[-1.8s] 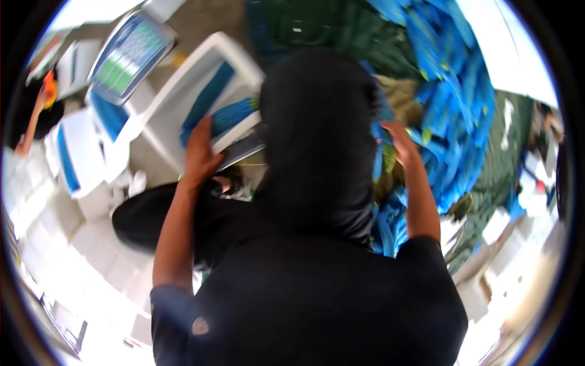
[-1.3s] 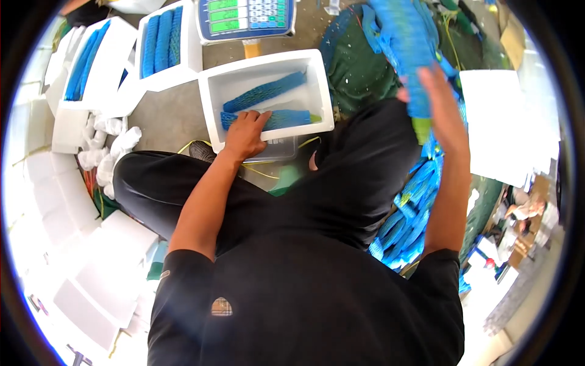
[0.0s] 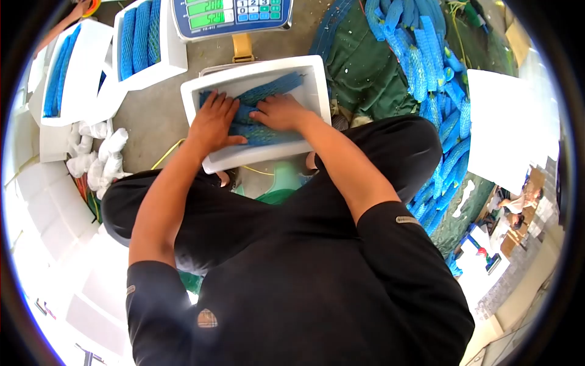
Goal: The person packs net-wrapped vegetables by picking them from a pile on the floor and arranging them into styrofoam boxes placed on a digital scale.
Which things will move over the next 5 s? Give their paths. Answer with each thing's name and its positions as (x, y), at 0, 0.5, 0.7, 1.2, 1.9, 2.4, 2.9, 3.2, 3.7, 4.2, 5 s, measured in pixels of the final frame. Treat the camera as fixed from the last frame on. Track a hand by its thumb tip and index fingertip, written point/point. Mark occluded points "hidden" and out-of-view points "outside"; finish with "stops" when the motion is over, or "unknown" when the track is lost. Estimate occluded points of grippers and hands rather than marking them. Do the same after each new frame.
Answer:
gourd in blue foam net: (247, 114) (269, 111) hidden hidden hidden (248, 111) (248, 111) (248, 111) hidden hidden hidden
pair of gourds in blue foam nets: hidden (448, 164) (448, 164) (448, 164) (454, 150) (435, 161) (456, 116) (277, 111) (266, 113) (261, 105) (255, 111)
left hand: (245, 138)/(237, 98) (232, 143)/(238, 115) (267, 158)/(271, 126) (280, 143)/(282, 116) (296, 143)/(300, 110) (286, 142)/(303, 109) (280, 147)/(280, 119) (231, 107)/(220, 86) (255, 133)/(252, 109) (257, 136)/(253, 114) (244, 120)/(239, 92)
right hand: (252, 118)/(261, 110) (255, 121)/(263, 109) (424, 161)/(440, 150) (430, 168)/(442, 169) (448, 164)/(457, 165) (418, 177)/(428, 178) (446, 196)/(447, 159) (342, 147)/(332, 110) (313, 134)/(306, 108) (268, 91)/(268, 77) (268, 109)/(265, 89)

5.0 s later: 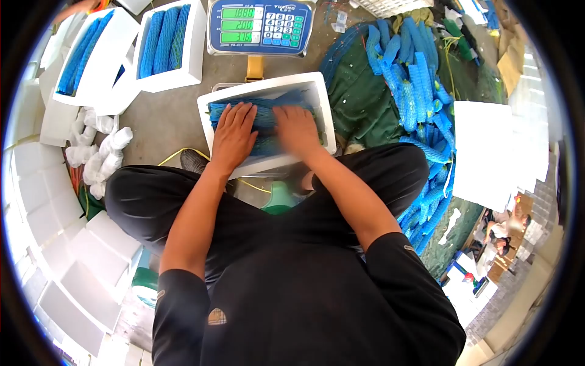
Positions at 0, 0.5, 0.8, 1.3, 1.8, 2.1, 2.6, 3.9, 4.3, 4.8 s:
pair of gourds in blue foam nets: (265, 126) (265, 122) (264, 119) (290, 123) (290, 123) (290, 123) (290, 123) hidden hidden hidden
pair of gourds in blue foam nets: hidden hidden hidden (437, 198) (437, 198) (439, 193) (432, 204) (261, 148) (276, 115) (265, 124)
left hand: (255, 133)/(255, 106) (255, 129)/(245, 104) (253, 137)/(242, 105) (257, 133)/(250, 104) (280, 145)/(274, 109) (281, 147)/(269, 109) (272, 144)/(268, 108) (217, 139)/(207, 122) (256, 148)/(254, 124) (257, 130)/(246, 105)
right hand: (276, 127)/(276, 108) (276, 126)/(272, 108) (275, 123)/(272, 112) (421, 170)/(436, 159) (423, 190)/(431, 200) (429, 189)/(434, 200) (418, 208)/(425, 214) (303, 162)/(290, 144) (323, 123)/(313, 99) (274, 117)/(278, 95)

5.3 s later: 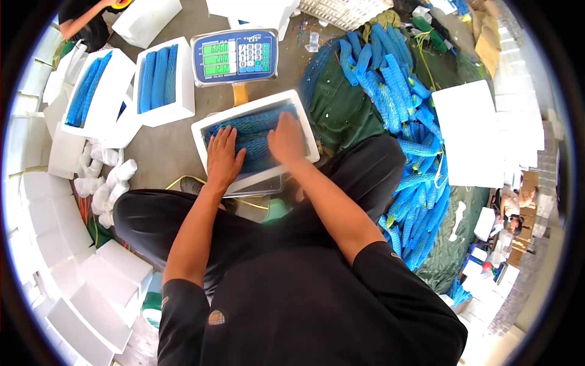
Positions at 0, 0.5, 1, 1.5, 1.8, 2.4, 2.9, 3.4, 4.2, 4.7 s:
pair of gourds in blue foam nets: (253, 139) (250, 127) stops
gourd in blue foam net: hidden hidden hidden (409, 181) (409, 181) (398, 162) (379, 164) hidden hidden hidden
gourd in blue foam net: hidden hidden hidden (420, 153) (420, 153) (420, 153) (418, 150) (387, 127) (245, 135) (239, 117)
left hand: (243, 151)/(234, 130) (260, 170)/(258, 145) (272, 178)/(281, 147) (268, 168)/(284, 137) (268, 166)/(281, 135) (267, 165)/(279, 133) (264, 165)/(279, 134) (265, 166)/(281, 134) (247, 173)/(239, 152) (240, 160)/(229, 136)
right hand: (270, 132)/(280, 113) (315, 121)/(318, 103) (374, 200)/(373, 193) (349, 217)/(345, 219) (384, 187)/(390, 185) (411, 158)/(420, 158) (407, 154)/(427, 164) (388, 160)/(388, 143) (273, 142)/(262, 117) (260, 128)/(252, 115)

